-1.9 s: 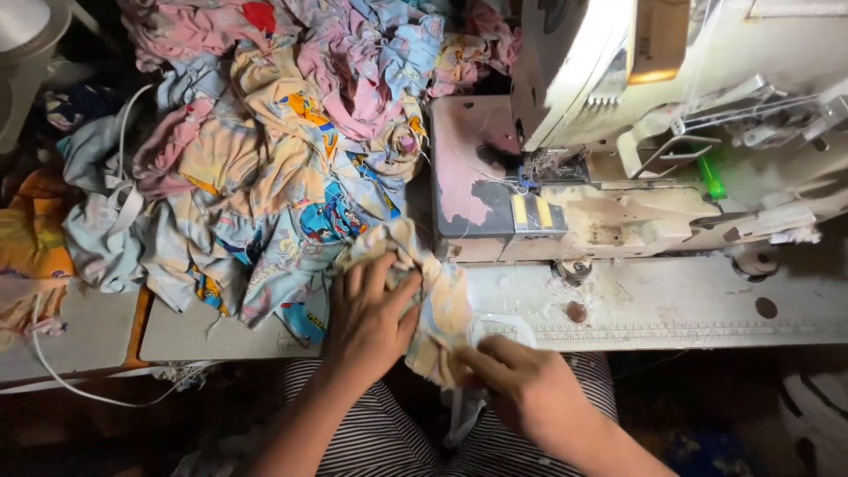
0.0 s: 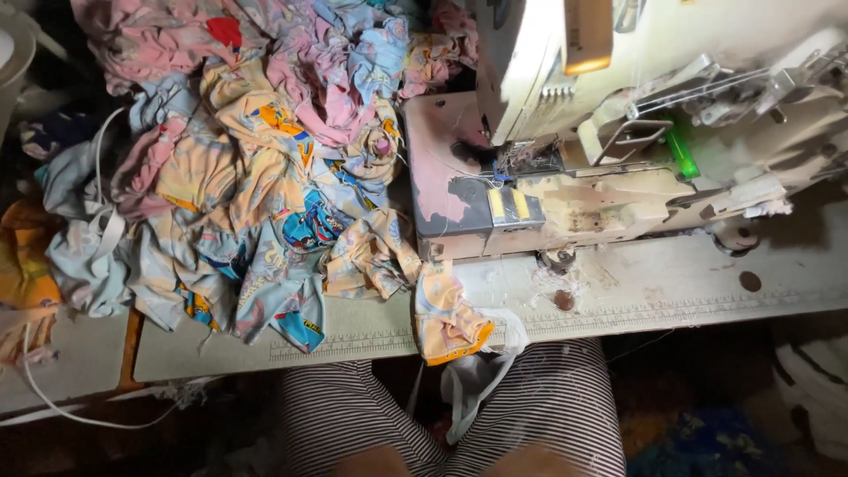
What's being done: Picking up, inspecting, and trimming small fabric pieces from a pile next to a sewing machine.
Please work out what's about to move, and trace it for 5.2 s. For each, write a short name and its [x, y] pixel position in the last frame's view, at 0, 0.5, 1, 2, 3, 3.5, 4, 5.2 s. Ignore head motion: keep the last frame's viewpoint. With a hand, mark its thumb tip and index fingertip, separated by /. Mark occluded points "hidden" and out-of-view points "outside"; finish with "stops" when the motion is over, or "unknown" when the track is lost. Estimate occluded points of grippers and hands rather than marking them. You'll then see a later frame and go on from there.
peach printed garment with orange cuffs: [417, 285] [417, 285] [407, 286] [371, 294] [398, 307] [389, 309] [390, 310] [458, 249]
right hand: [432, 345]/[444, 406] [502, 341]/[493, 353] [472, 373]/[457, 350] [563, 308]/[567, 255] [481, 391]/[487, 382] [468, 403]/[478, 392] [468, 403]/[472, 385] [507, 245]/[502, 282]

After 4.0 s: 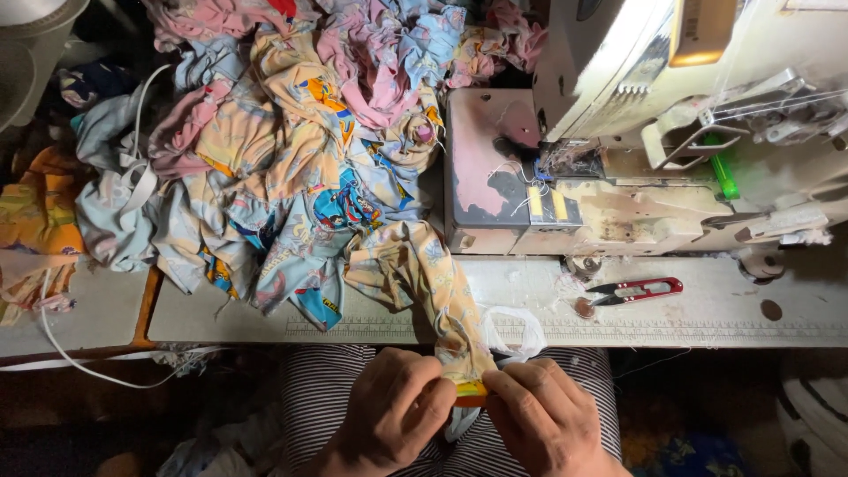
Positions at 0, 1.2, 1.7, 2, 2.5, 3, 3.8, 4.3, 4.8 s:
peach printed garment with orange cuffs: [424, 289] [489, 241] [471, 214] [503, 230] [480, 220] [481, 223] [476, 210] [463, 216] [471, 209]
left hand: [439, 387]/[442, 388] [524, 155]/[508, 161] [466, 135]/[458, 139] [514, 166]/[498, 165] [518, 151]/[524, 106] [522, 142]/[528, 95] [507, 129]/[521, 86] [513, 149]/[507, 156] [496, 115]/[497, 121]
right hand: [481, 392]/[488, 375] [532, 245]/[523, 280] [477, 252]/[475, 274] [533, 259]/[521, 278] [534, 252]/[520, 280] [525, 245]/[541, 257] [537, 255]/[531, 214] [576, 251]/[559, 245] [615, 219]/[582, 209]

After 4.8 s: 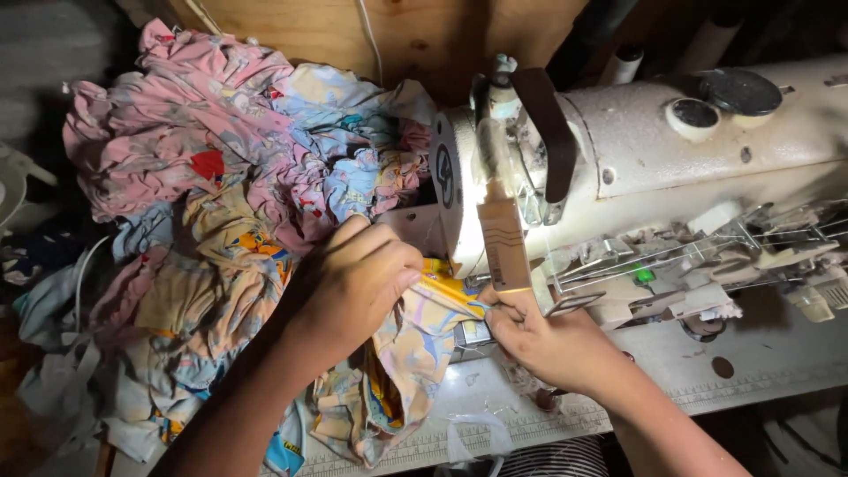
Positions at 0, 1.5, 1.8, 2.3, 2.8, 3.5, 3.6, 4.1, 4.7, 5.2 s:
peach printed garment with orange cuffs: [404, 355] [413, 389] [450, 374] [429, 369] [416, 356] [416, 362] [420, 377] [438, 375] [436, 380] [461, 321]
left hand: [410, 267]/[411, 274] [449, 336]/[424, 340] [465, 366]/[445, 359] [451, 329]/[435, 336] [423, 296]/[431, 297] [448, 306]/[436, 310] [461, 331]/[445, 329] [448, 341]/[442, 345] [459, 341]/[445, 342] [463, 353]/[457, 357]
right hand: [554, 316]/[525, 304] [460, 347]/[444, 337] [472, 383]/[472, 385] [463, 386]/[467, 383] [467, 379]/[457, 370] [466, 348]/[463, 354] [463, 354]/[456, 355] [464, 399]/[462, 399] [463, 375]/[457, 369] [465, 376]/[463, 378]

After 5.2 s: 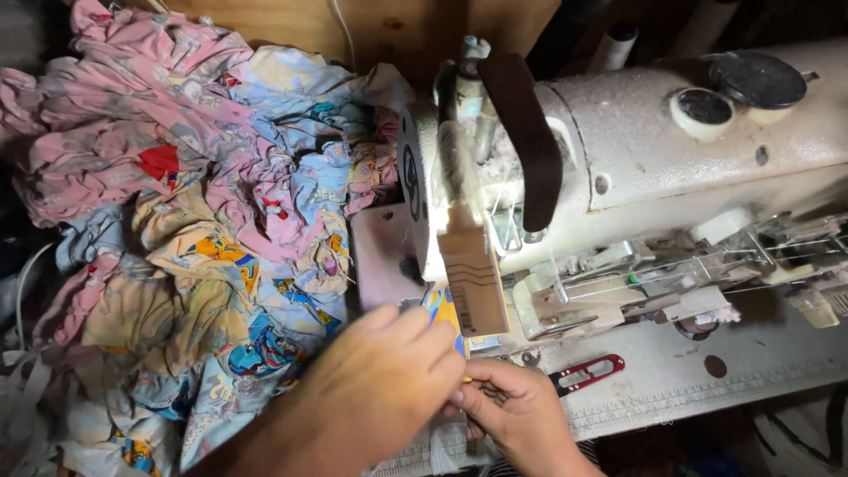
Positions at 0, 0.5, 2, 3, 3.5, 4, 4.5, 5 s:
peach printed garment with orange cuffs: [444, 331] [442, 322] [429, 306] [422, 389] [423, 390] [396, 380] [398, 422] [388, 414]
red and black thread snips: [583, 375] [583, 375] [583, 375] [583, 375] [583, 375] [583, 375] [566, 379] [427, 329]
left hand: [446, 371]/[439, 375] [445, 367]/[436, 373] [444, 354]/[442, 350] [432, 284]/[425, 279] [434, 275]/[426, 303] [399, 261]/[380, 212] [367, 337]/[344, 321] [357, 348]/[355, 364]
right hand: [450, 388]/[448, 389] [455, 380]/[450, 372] [469, 368]/[460, 333] unknown

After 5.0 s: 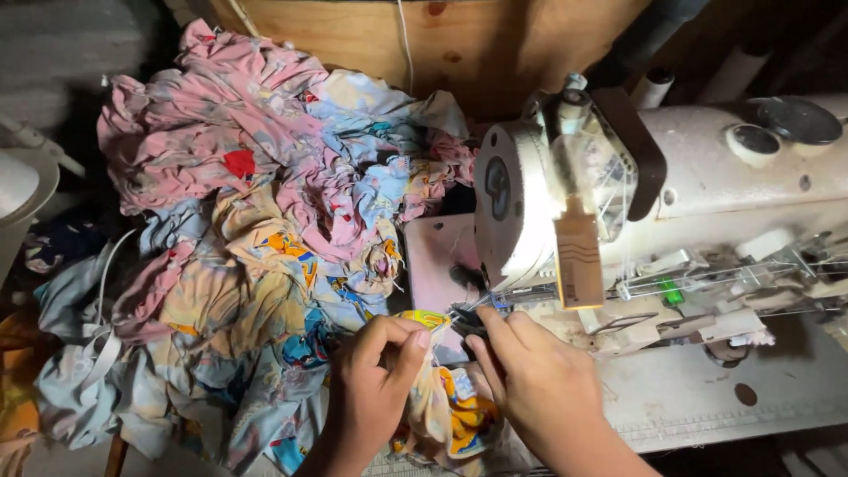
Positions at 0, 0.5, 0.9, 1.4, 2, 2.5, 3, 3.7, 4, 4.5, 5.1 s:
peach printed garment with orange cuffs: [444, 397] [443, 418] [467, 447] [467, 419] [469, 420] [472, 421] [476, 435] [489, 425] [403, 382] [373, 361] [357, 401]
red and black thread snips: [474, 327] [485, 380] [505, 399] [502, 397] [519, 396] [537, 395] [518, 393] [534, 387] [602, 394] [636, 394] [636, 394]
left hand: [419, 335]/[413, 351] [446, 366]/[435, 374] [476, 402]/[475, 396] [444, 386]/[437, 407] [470, 388]/[449, 346] [440, 362]/[450, 368] [461, 403]/[465, 399] [464, 387]/[493, 361] [324, 307]/[325, 294] [341, 329]/[333, 309] [226, 259]/[222, 239]
right hand: [476, 339]/[482, 310] [473, 383]/[453, 363] [452, 408]/[466, 400] [488, 411]/[496, 378] [486, 407]/[507, 369] [505, 385]/[519, 397] [494, 399]/[522, 371] [512, 401]/[521, 363] [595, 406]/[587, 373] [510, 441]/[507, 397] [454, 449]/[495, 463]

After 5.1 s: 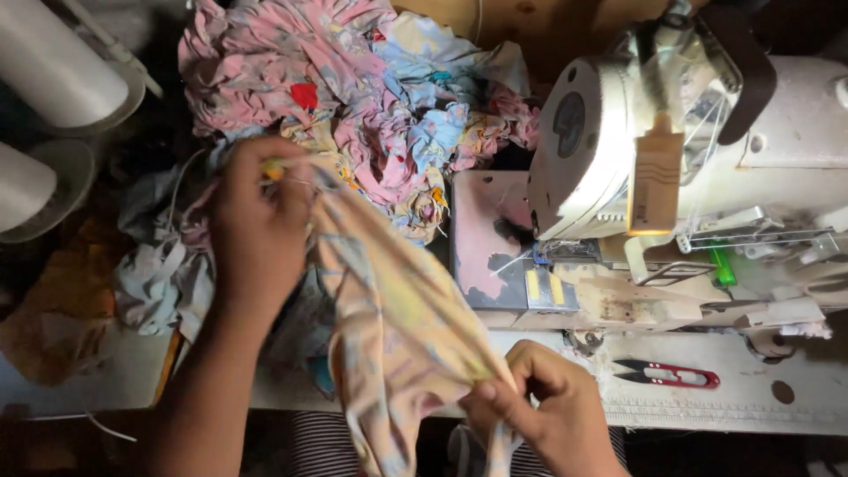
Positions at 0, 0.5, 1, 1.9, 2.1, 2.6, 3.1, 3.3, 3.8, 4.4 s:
peach printed garment with orange cuffs: [398, 325] [431, 358] [439, 356] [447, 355] [449, 355] [453, 358] [448, 362] [449, 363] [489, 360] [392, 323]
red and black thread snips: [668, 375] [668, 375] [668, 375] [658, 383] [587, 428] [582, 417] [651, 383] [654, 363] [700, 358] [700, 358]
left hand: [293, 176]/[292, 156] [486, 447]/[485, 446] [514, 442]/[529, 456] [524, 448]/[516, 446] [536, 451]/[531, 424] [542, 458]/[537, 407] outside/[532, 429] [510, 466]/[520, 418] [500, 445]/[500, 419] [467, 377]/[458, 390]
right hand: [480, 386]/[518, 405] [520, 432]/[542, 431] [547, 410]/[538, 420] [674, 386]/[670, 380] [577, 446]/[589, 407] [582, 428]/[589, 405] [620, 388]/[627, 369] [641, 384]/[655, 356] [634, 443]/[605, 421] [520, 418]/[534, 420]

